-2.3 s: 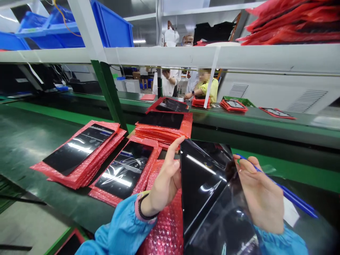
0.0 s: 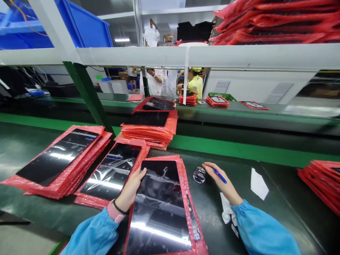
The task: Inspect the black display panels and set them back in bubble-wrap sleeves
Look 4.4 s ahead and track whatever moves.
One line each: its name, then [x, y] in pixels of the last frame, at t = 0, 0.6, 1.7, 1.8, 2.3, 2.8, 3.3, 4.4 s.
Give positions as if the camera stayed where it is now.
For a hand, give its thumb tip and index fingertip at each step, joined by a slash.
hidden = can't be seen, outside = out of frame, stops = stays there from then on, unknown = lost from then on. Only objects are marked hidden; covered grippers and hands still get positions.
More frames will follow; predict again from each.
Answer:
black display panel: [159, 207] [161, 205] [116, 175] [110, 171] [113, 168] stops
red bubble-wrap sleeve: [166, 207] [166, 207] [115, 182] [110, 177] [114, 174] [111, 170] stops
black display panel: hidden hidden [167, 204] [167, 204] [167, 204] [167, 204] [167, 204] [167, 188]
blue pen: [218, 175] [213, 201] [199, 213] [198, 211] [205, 202] [201, 202] [203, 200] [233, 204]
left hand: [150, 166]/[151, 163] [138, 179]/[136, 178] [111, 159]/[117, 145] [107, 156]/[113, 145] [117, 157]/[116, 152] [143, 194]/[146, 184] [142, 191]/[146, 183] [161, 182]/[162, 173]
right hand: [207, 166]/[205, 164] [196, 184]/[194, 175] [183, 202]/[179, 191] [182, 202]/[178, 191] [194, 187]/[181, 187] [178, 200]/[190, 211] [180, 198]/[190, 209] [201, 183]/[199, 187]

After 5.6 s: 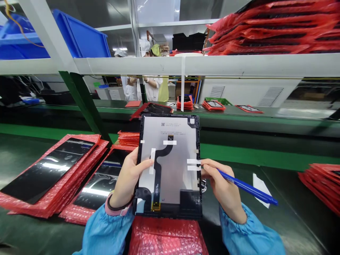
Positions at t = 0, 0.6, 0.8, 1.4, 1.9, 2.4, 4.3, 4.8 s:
black display panel: [169, 166] [173, 167] [172, 164] [175, 163] [176, 164] [176, 167] [204, 167] [164, 150]
clear protective film: hidden hidden hidden hidden hidden hidden [183, 143] [148, 137]
blue pen: [244, 186] [243, 182] [240, 183] [182, 216] [182, 217] [185, 213] [252, 203] [214, 208]
left hand: [156, 158]/[154, 146] [158, 157]/[158, 147] [157, 157]/[156, 147] [163, 158]/[163, 147] [165, 159]/[165, 149] [165, 161]/[166, 148] [155, 152]/[153, 156] [119, 149]/[123, 148]
right hand: [201, 164]/[194, 168] [200, 162]/[196, 170] [202, 158]/[195, 155] [173, 200]/[168, 203] [175, 200]/[171, 204] [172, 197]/[175, 203] [223, 186]/[195, 162] [187, 199]/[192, 153]

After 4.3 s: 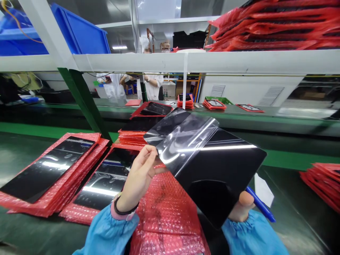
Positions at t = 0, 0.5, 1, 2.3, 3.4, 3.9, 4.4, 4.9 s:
black display panel: [207, 166] [165, 149] [164, 163] [168, 191] [186, 195] [189, 189] [182, 191] [187, 199]
clear protective film: [186, 142] [150, 135] [151, 141] [166, 191] [183, 202] [192, 194] [192, 206] [219, 203]
blue pen: [259, 203] [219, 208] [241, 216] [230, 221] [254, 202] [233, 179] [235, 180] [242, 176]
left hand: [157, 150]/[156, 155] [120, 147]/[124, 146] [117, 146]/[120, 147] [133, 160]/[140, 169] [151, 187]/[144, 168] [169, 206]/[132, 173] [155, 182]/[153, 146] [151, 155]/[154, 137]
right hand: [228, 185]/[198, 161] [191, 199]/[196, 152] [200, 191]/[195, 171] [186, 203]/[184, 170] [221, 190]/[231, 199] [210, 167]/[222, 166] [206, 162]/[216, 163] [217, 164]/[225, 159]

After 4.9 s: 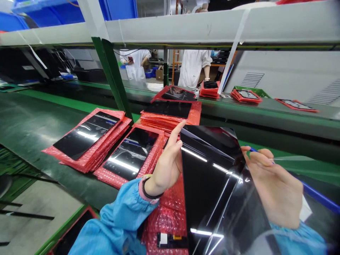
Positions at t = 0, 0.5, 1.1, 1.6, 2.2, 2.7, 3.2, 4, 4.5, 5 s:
black display panel: [218, 191] [216, 194] [217, 187] [215, 185] [191, 208] [190, 213] [191, 206] stops
clear protective film: [255, 205] [256, 209] [220, 202] [216, 187] [191, 210] [189, 216] [195, 212] [201, 233] [202, 211] [203, 212]
blue pen: [300, 184] [292, 181] [279, 172] [270, 172] [255, 206] [230, 206] [265, 245] outside outside outside
left hand: [182, 139]/[185, 120] [182, 138]/[187, 120] [182, 137]/[187, 120] [191, 143]/[182, 119] [159, 196]/[143, 173] [171, 235]/[145, 198] [153, 203]/[151, 191] [152, 203]/[150, 197] [153, 196]/[154, 194] [152, 214]/[148, 217]
right hand: [260, 163]/[273, 159] [251, 161]/[262, 155] [233, 153]/[239, 138] [235, 147]/[229, 137] [224, 198]/[215, 184] [212, 187]/[211, 189] [233, 209]/[235, 213] [256, 234]/[260, 239] unknown

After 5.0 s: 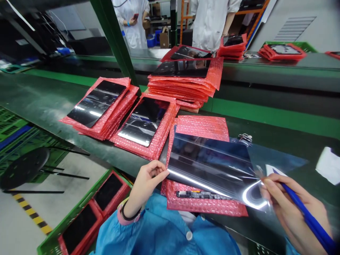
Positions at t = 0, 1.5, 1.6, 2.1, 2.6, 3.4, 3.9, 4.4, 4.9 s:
clear protective film: [223, 171] [221, 171] [221, 171] [216, 168] [205, 166] stops
blue pen: [308, 216] [306, 212] [305, 212] [302, 215] [289, 211] [283, 209] [283, 209] [280, 209] [278, 208]
left hand: [170, 172]/[166, 174] [172, 172]/[166, 176] [171, 172]/[166, 175] [170, 172]/[165, 175] [171, 174]/[165, 176] [172, 174]/[165, 176] [172, 173]/[164, 176] [169, 173]/[162, 170] [171, 177]/[177, 171]
right hand: [261, 180]/[265, 179] [257, 178]/[263, 179] [257, 177]/[262, 179] [259, 176]/[261, 179] [259, 177]/[259, 179] [257, 178]/[256, 179] stops

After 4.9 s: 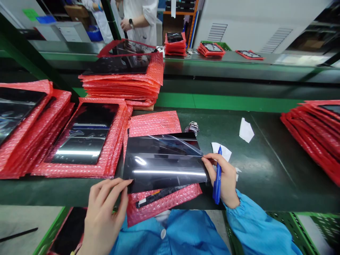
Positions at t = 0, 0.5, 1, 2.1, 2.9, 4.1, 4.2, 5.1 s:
black display panel: [163, 161] [163, 161] [163, 161] [164, 164] [179, 163] [147, 163] [114, 148] [85, 133]
red bubble-wrap sleeve: [157, 150] [157, 150] [157, 150] [157, 150] [157, 150] [144, 169] [112, 152] [89, 140]
clear protective film: [163, 162] [163, 161] [163, 162] [165, 163] [180, 160] [149, 160] [117, 147] [86, 133]
blue pen: [218, 177] [218, 175] [225, 175] [178, 138] [200, 130] [196, 157] [206, 161] hidden
left hand: [127, 189]/[132, 181] [196, 201]/[203, 182] [199, 197]/[207, 178] [146, 198]/[152, 191] [121, 150]/[123, 161] [118, 150]/[116, 126] [89, 137]/[90, 111] [72, 123]/[72, 115]
right hand: [203, 158]/[202, 158] [203, 158]/[202, 157] [210, 156]/[208, 154] [160, 135]/[162, 132] [178, 137]/[188, 131] [171, 152]/[183, 153] [178, 151]/[187, 151] unknown

